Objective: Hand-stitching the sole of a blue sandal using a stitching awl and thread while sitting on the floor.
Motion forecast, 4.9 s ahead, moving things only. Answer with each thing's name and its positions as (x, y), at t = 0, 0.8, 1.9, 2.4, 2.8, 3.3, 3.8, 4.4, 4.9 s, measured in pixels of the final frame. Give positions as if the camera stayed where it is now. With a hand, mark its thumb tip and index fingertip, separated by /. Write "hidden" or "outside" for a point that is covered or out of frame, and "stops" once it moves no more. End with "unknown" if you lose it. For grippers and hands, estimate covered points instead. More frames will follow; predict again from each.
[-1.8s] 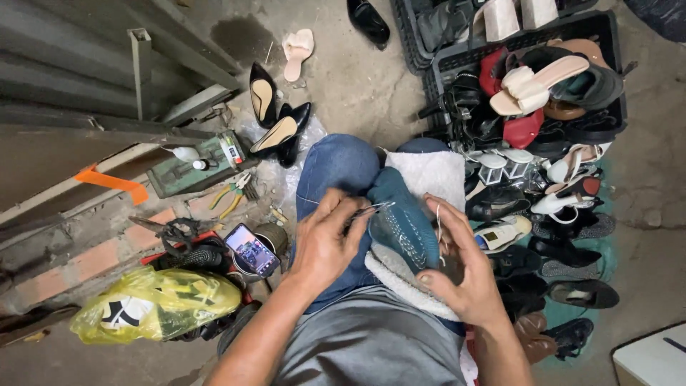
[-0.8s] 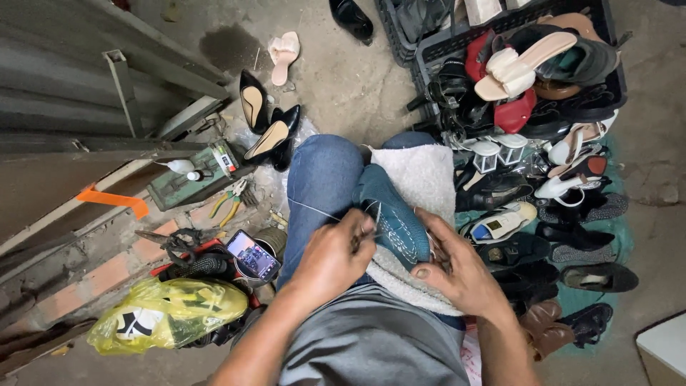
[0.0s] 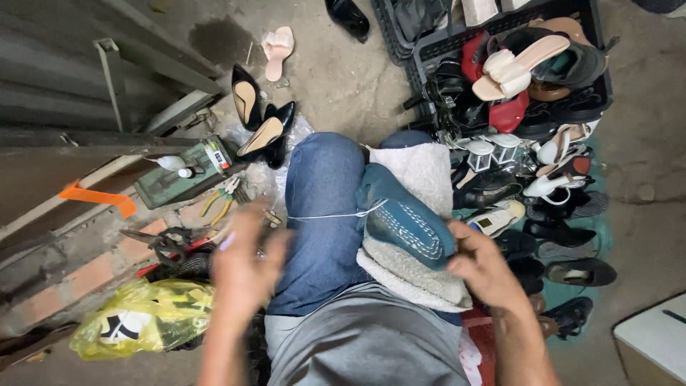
blue sandal: (404, 216) (406, 218) (431, 207) stops
stitching awl: (257, 244) (388, 259) (358, 215) (390, 232) (409, 226) (405, 232) (386, 243) (403, 218) (406, 209)
white thread: (334, 216) (330, 233) (391, 213) (385, 224) (348, 221) (351, 218) (341, 224) stops
left hand: (284, 238)/(268, 198) (388, 261)/(404, 230) (351, 232)/(357, 206) (393, 239)/(393, 213) (409, 218)/(412, 202) (409, 228)/(408, 213) (406, 246)/(399, 245) (392, 243)/(410, 209) (391, 242)/(401, 205)
right hand: (448, 268)/(425, 240) (445, 272)/(442, 222) (448, 224)/(445, 225) (454, 224)/(447, 232) (457, 220)/(436, 231) (451, 211)/(473, 183) (448, 219)/(476, 188) (454, 218)/(453, 226) (455, 216)/(453, 227)

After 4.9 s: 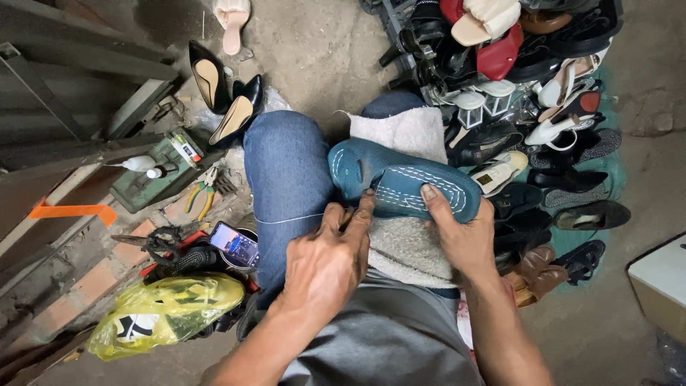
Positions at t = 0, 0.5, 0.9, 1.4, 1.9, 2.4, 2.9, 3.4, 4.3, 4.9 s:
blue sandal: (403, 182) (402, 181) (396, 193) (369, 198) (344, 207) (346, 209) (328, 214) (346, 211) (368, 202) (380, 200)
stitching awl: (371, 195) (370, 193) (360, 189) (343, 189) (311, 202) (315, 203) (292, 218) (278, 233) (345, 221) (201, 255)
white thread: (303, 218) (302, 218) (359, 201) (348, 202) (373, 188) (369, 188) (364, 201) (323, 207) (346, 203) (304, 212)
left hand: (358, 232)/(364, 191) (355, 234)/(366, 192) (337, 212)/(361, 187) (335, 204)/(351, 187) (314, 203)/(307, 148) (331, 201)/(329, 151) (315, 215)/(290, 163) (309, 231)/(281, 204) (337, 222)/(346, 205) (225, 261)/(229, 252)
right hand: (429, 194)/(428, 205) (429, 194)/(428, 206) (407, 220)/(412, 228) (373, 233)/(388, 197) (398, 189)/(399, 175) (388, 200)/(373, 188) (382, 208)/(367, 177) (401, 227)/(380, 220) (389, 260)/(387, 197) (421, 257)/(401, 216)

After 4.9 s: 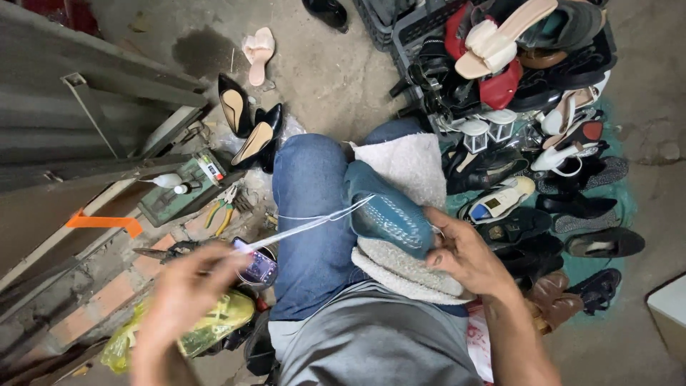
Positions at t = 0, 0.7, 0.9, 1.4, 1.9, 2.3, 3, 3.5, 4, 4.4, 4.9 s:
blue sandal: (388, 211) (377, 219) (375, 217) (396, 215) (398, 214) (404, 208) (409, 201) (409, 201) (407, 203) (394, 216) (378, 219)
stitching awl: (220, 257) (325, 236) (338, 245) (377, 255) (387, 261) (386, 253) (380, 207) (383, 206) (377, 205) (365, 212) hidden
white thread: (316, 222) (340, 214) (305, 233) (311, 232) (315, 233) (314, 233) (307, 230) (309, 231) (281, 223) (361, 223) (353, 244)
left hand: (242, 264)/(245, 257) (339, 228)/(321, 190) (342, 250)/(349, 237) (377, 257)/(386, 220) (384, 261)/(390, 218) (382, 249)/(394, 220) (366, 240)/(385, 216) (365, 240)/(390, 216) (347, 237)/(372, 221) (352, 224)/(375, 211) (349, 225)/(369, 211)
right hand: (425, 264)/(408, 228) (439, 207)/(441, 198) (396, 222)/(388, 193) (486, 199)/(492, 232) (436, 272)/(425, 219) (442, 232)/(448, 256) (476, 203)/(458, 236) (476, 201)/(457, 234) (429, 232)/(433, 252) (403, 247)/(407, 234) (371, 265)/(383, 242)

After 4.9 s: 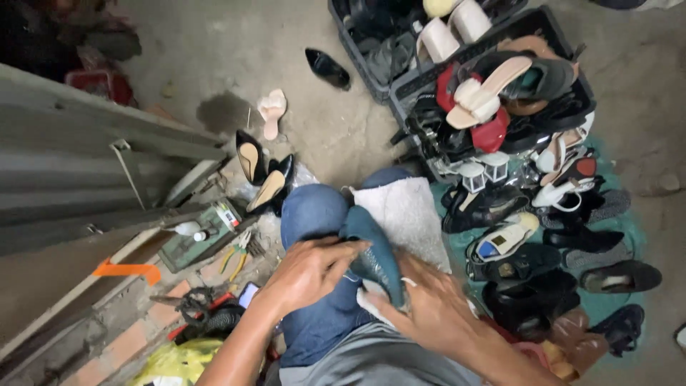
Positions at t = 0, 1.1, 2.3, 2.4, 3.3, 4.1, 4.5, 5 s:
blue sandal: (374, 253) (349, 261) (358, 273) (360, 275) (347, 259) (352, 264) (345, 260) (352, 258)
white thread: (352, 278) (367, 297) (365, 219) (361, 219) (359, 244) (366, 249) (367, 242) (370, 245)
left hand: (347, 260)/(366, 246) (336, 259)/(329, 259) (344, 261)/(336, 266) (345, 261)/(341, 260) (333, 253)/(327, 270) (343, 258)/(326, 280) (328, 249)/(320, 274) (345, 250)/(334, 272)
right hand: (369, 297)/(380, 275) (408, 240)/(401, 256) (376, 227)/(361, 223) (368, 224)/(352, 225) (373, 246)/(357, 232) (370, 231)/(360, 230) (389, 244)/(382, 242) (393, 255)/(377, 251)

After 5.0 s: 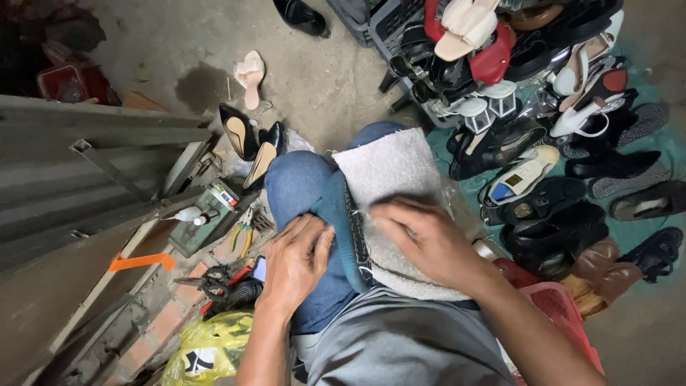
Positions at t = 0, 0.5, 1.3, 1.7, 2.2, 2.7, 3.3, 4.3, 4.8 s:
blue sandal: (342, 229) (340, 227) (360, 227) (366, 224) (362, 221) (366, 220) (391, 210) (369, 224) (384, 221)
stitching awl: hidden (313, 241) (298, 259) (296, 253) (323, 247) (353, 244) (215, 279) (351, 279) (370, 280)
white thread: (359, 213) (361, 214) (333, 229) (338, 224) (342, 224) (344, 215) (308, 240) (299, 253) (303, 254)
left hand: (333, 222)/(324, 245) (330, 222)/(322, 245) (318, 246)/(310, 274) (326, 240)/(301, 219) (328, 245)/(326, 252) (345, 227)/(347, 217) (219, 290)/(223, 282) (361, 274)/(368, 243) (373, 276)/(383, 238)
right hand: (386, 222)/(368, 219) (379, 225)/(365, 210) (407, 237)/(390, 235) (399, 273)/(383, 204) (389, 276)/(409, 250) (396, 271)/(431, 268) (439, 246)/(454, 238) (423, 212)/(427, 186) (481, 211)/(484, 254)

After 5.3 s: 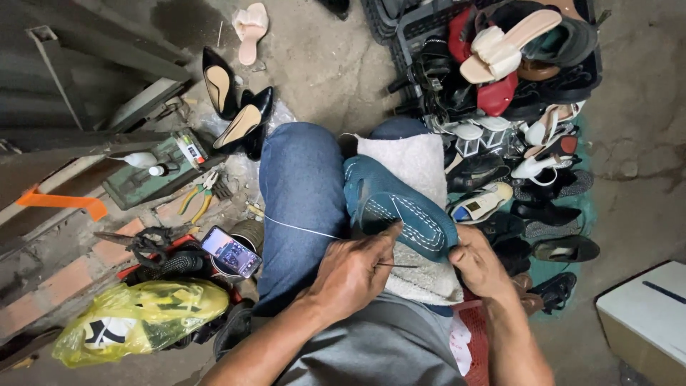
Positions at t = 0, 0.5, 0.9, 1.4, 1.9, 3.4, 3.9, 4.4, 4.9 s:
blue sandal: (400, 209) (406, 203) (411, 199) (412, 198) (413, 198) (347, 205) (355, 200) (362, 200) (362, 202)
stitching awl: (382, 265) (393, 257) (346, 210) (399, 205) (399, 205) (332, 195) (343, 195) hidden hidden
white thread: (309, 231) (308, 225) (361, 225) (304, 225) (305, 227) (333, 216) (380, 221) (396, 214) (392, 221)
left hand: (382, 261)/(402, 226) (397, 246)/(410, 225) (341, 231)/(345, 212) (378, 239)/(398, 208) (375, 239)/(398, 209) (322, 212)/(324, 207) (340, 211)/(339, 207) (354, 213)/(352, 212) (353, 216)/(353, 214)
right hand: (452, 253)/(440, 253) (420, 239)/(424, 245) (439, 216)/(434, 217) (437, 219)/(436, 225) (437, 220)/(437, 226) (433, 201)/(432, 200) (387, 224)/(384, 222) (411, 220)/(405, 219) (392, 205)/(383, 187)

